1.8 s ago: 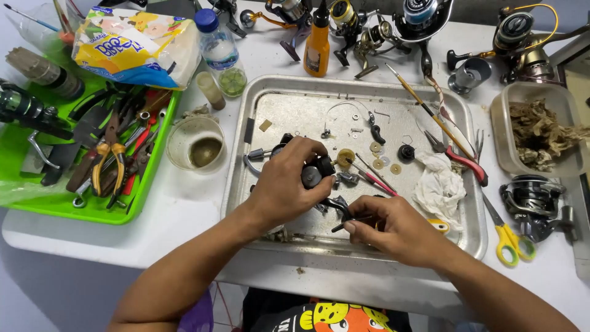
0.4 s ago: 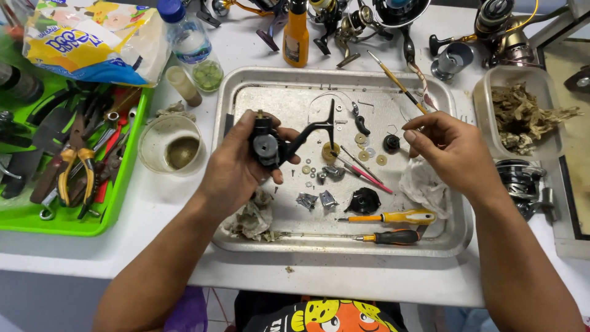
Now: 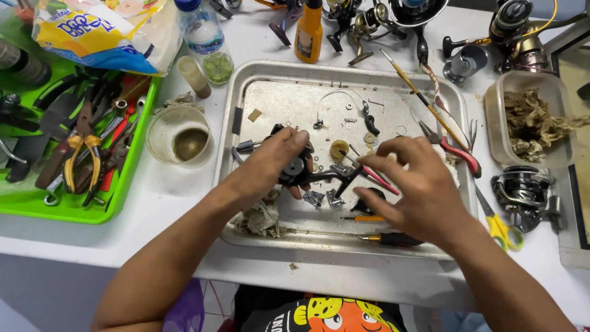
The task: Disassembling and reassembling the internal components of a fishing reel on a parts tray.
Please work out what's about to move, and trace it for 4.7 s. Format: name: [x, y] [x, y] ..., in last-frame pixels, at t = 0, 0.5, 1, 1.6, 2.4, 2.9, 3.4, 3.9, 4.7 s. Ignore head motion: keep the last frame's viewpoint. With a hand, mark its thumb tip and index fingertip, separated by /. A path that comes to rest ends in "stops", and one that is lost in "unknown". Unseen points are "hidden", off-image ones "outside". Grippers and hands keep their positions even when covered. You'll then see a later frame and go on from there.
black fishing reel body: [298, 170] [301, 193] [293, 209] stops
thin metal reel shaft: [360, 157] [360, 157] [360, 157] [360, 157] [358, 154] [340, 166] [333, 180] [334, 182] [340, 146]
left hand: [303, 134]/[306, 159] [318, 153]/[305, 167] [315, 156]/[298, 140] [313, 158]/[301, 145] [312, 155]/[303, 145] [327, 167]/[320, 162] [325, 180]/[324, 187] [324, 182]/[325, 191] [312, 156]/[312, 175]
right hand: [356, 191]/[361, 160] [332, 199]/[343, 195] [328, 213]/[334, 209] [363, 183]/[367, 179] [370, 162]/[374, 162] [365, 161]/[374, 158] [346, 177]/[357, 177] [349, 176]/[355, 177] [377, 175]/[382, 169]

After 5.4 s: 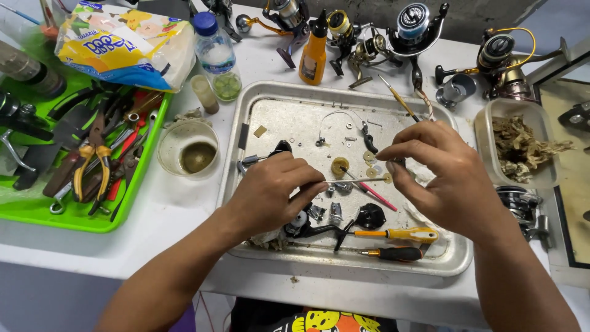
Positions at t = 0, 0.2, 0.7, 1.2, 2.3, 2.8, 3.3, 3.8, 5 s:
thin metal reel shaft: [352, 181] [356, 195] [353, 195] [357, 188] [364, 192] [367, 191] [322, 140] [316, 138] [317, 223]
pink-handled small brush: [371, 191] [371, 191] [371, 191] [371, 191] [371, 191] [371, 191] [371, 191] [367, 169] [376, 131]
left hand: [327, 188]/[321, 186] [331, 193]/[323, 189] [332, 194]/[330, 188] [331, 190]/[325, 186] [341, 190]/[335, 183] [363, 192]/[334, 186] [291, 133]/[298, 158] [280, 128]/[289, 152] [298, 200]/[297, 210]
right hand: [388, 169]/[381, 157] [385, 181]/[373, 177] [377, 199]/[362, 188] [387, 201]/[381, 183] [398, 198]/[396, 179] [355, 193]/[362, 182] [378, 194]/[380, 188] [371, 191]/[377, 186] [364, 164]/[357, 162]

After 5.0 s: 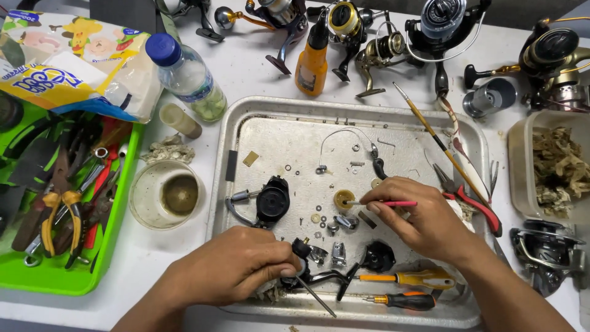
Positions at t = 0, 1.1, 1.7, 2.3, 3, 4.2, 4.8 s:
black fishing reel body: [299, 270] [299, 270] [299, 270] [299, 270] [299, 270] [286, 214] [287, 224]
thin metal reel shaft: [314, 295] [308, 302] [303, 294] [276, 175] [256, 165] [304, 168] [315, 178]
pink-handled small brush: [387, 204] [360, 242] [341, 237] [322, 313] [314, 331] outside [392, 282]
left hand: [291, 269]/[292, 272] [290, 276]/[284, 278] [281, 263]/[288, 262] [234, 185]/[243, 199] [220, 182]/[231, 196] [273, 184]/[290, 198] [278, 191]/[286, 204]
right hand: [371, 208]/[364, 201] [360, 225]/[356, 222] [349, 211]/[341, 208] [323, 284]/[333, 279] [328, 285]/[333, 286] [422, 265]/[406, 232] [378, 208]/[370, 205]

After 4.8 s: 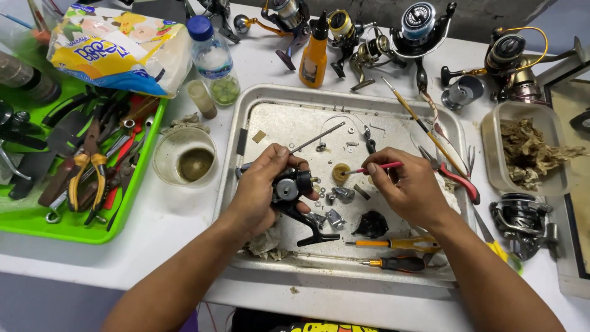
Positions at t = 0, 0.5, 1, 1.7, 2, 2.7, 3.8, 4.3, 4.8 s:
black fishing reel body: [290, 191] [291, 193] [291, 193] [291, 194] [292, 195] [296, 200] [296, 199] [279, 184] [284, 188]
thin metal reel shaft: [317, 137] [319, 140] [322, 142] [321, 142] [323, 142] [328, 146] [328, 147] [301, 126] [309, 133]
pink-handled small brush: [380, 167] [379, 170] [382, 169] [381, 171] [399, 180] [387, 192] [392, 191] [371, 159] [377, 178]
left hand: [285, 148]/[291, 161] [287, 150]/[293, 163] [287, 150]/[293, 163] [287, 151]/[294, 164] [288, 151]/[296, 165] [294, 154]/[301, 168] [294, 154]/[301, 169] [270, 140]/[278, 154] [275, 144]/[282, 157]
right hand: [370, 164]/[364, 165] [367, 162]/[363, 164] [366, 163]/[361, 164] [365, 167]/[361, 163] [393, 172]/[384, 172] [389, 188]/[378, 187] [395, 187]/[384, 185] [396, 184]/[373, 168] [385, 185]/[386, 176]

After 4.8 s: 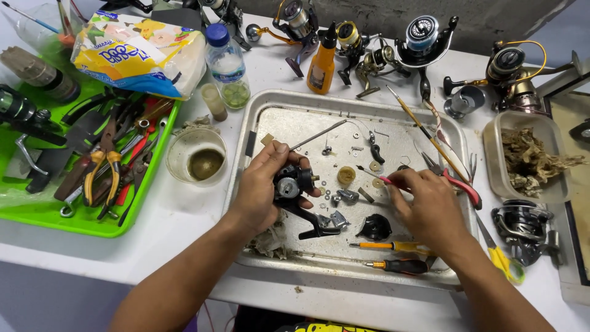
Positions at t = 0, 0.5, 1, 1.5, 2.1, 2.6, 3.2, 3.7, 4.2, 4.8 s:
black fishing reel body: [291, 189] [298, 195] [304, 202] [313, 216] [310, 208] [309, 206] [314, 212] [319, 214] [331, 230] [346, 238]
thin metal reel shaft: [317, 136] [327, 145] [334, 152] [346, 164] [384, 168] [362, 198] [364, 202] [360, 203] [359, 203] [364, 198]
pink-handled small brush: [383, 179] [372, 187] stops
left hand: [284, 145]/[291, 158] [293, 152]/[300, 165] [301, 158]/[306, 171] [314, 169]/[319, 184] [303, 160]/[316, 176] [300, 157]/[318, 176] [309, 164]/[322, 180] [318, 171]/[330, 187] [334, 197]/[344, 197] [342, 198]/[353, 195]
right hand: [389, 189]/[390, 180] [377, 197]/[378, 191] [375, 193]/[381, 183] [323, 183]/[317, 171] [391, 195]/[391, 190] [391, 206]/[388, 202] [394, 208]/[388, 200] [381, 205]/[374, 198] [374, 189]/[370, 194] [374, 171]/[375, 195]

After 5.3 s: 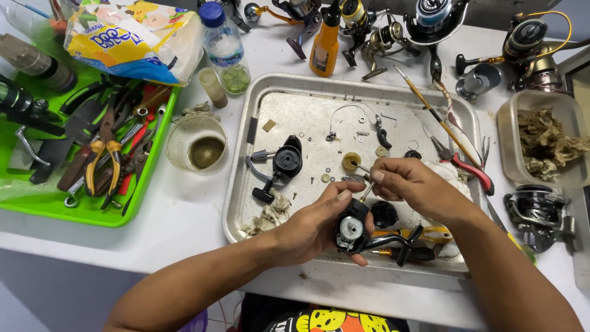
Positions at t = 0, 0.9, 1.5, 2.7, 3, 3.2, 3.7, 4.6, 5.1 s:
black fishing reel body: [354, 228] [356, 228] [356, 225] [243, 125] [235, 122] [225, 115] [233, 117] [260, 128] [249, 130]
thin metal reel shaft: [367, 192] [368, 193] [368, 190] [213, 85] [203, 85] [185, 76] [192, 88] [223, 86] [211, 93]
left hand: [347, 191]/[364, 187] [335, 248]/[365, 178] [337, 242]/[368, 179] [211, 105]/[234, 92] [200, 104]/[223, 88] [188, 97]/[211, 83] [199, 106]/[222, 86] [235, 120]/[253, 79] [225, 123]/[241, 84]
right hand: [372, 172]/[370, 194] [371, 175]/[370, 198] [370, 174]/[368, 196] [404, 151]/[401, 164] [404, 152]/[402, 155] [422, 137]/[418, 154] [445, 126]/[438, 128] [423, 146]/[417, 142] [372, 116]/[378, 106]

